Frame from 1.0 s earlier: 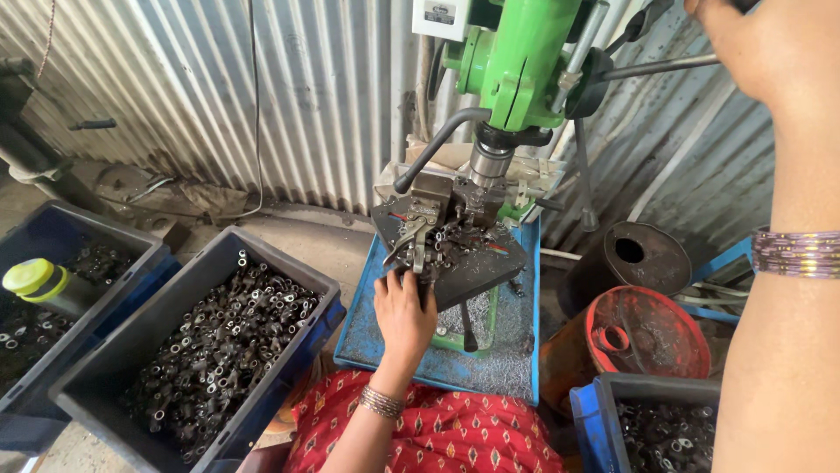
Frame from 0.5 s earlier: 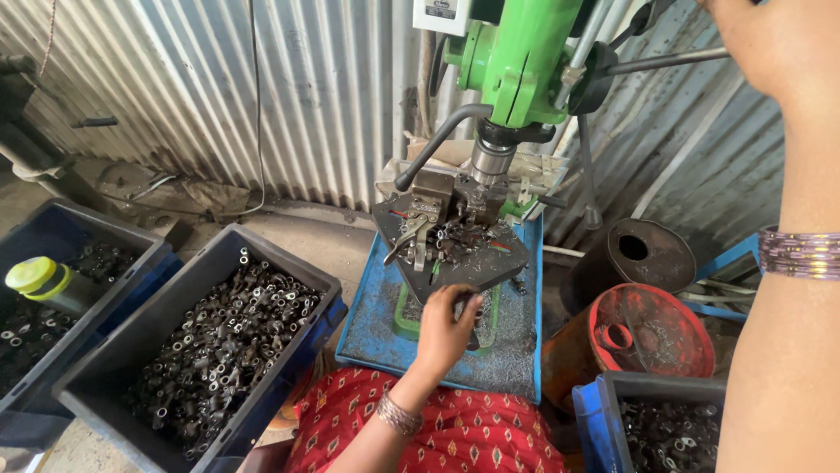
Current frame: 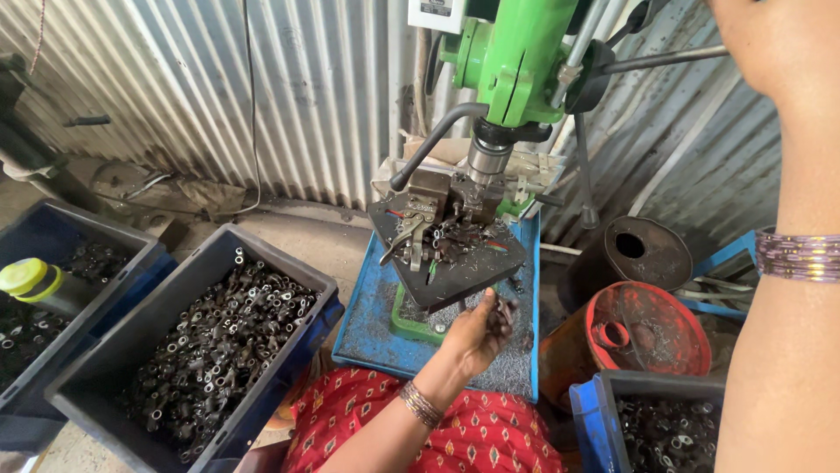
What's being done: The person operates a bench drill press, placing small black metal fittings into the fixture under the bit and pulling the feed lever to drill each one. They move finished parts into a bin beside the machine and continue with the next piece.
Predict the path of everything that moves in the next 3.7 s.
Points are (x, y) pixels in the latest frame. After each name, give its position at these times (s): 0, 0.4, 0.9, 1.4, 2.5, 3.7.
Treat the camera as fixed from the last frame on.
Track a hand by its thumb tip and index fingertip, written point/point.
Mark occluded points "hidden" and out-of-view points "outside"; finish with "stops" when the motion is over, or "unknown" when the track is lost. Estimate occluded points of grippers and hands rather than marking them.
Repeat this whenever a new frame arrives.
drill press feed lever: (667, 59) (665, 58) (667, 59) (669, 60) (603, 161) (600, 160)
handful of small black metal fittings: (500, 318) (488, 249) (486, 239) (469, 234) hidden hidden
metal fixture clamp lever: (408, 235) (408, 235) (408, 235) hidden (455, 236) (460, 237)
left hand: (489, 287)/(507, 301) (463, 232)/(474, 226) (452, 213)/(470, 216) (437, 208)/(431, 197) (425, 177)/(417, 191) (429, 177)/(422, 192)

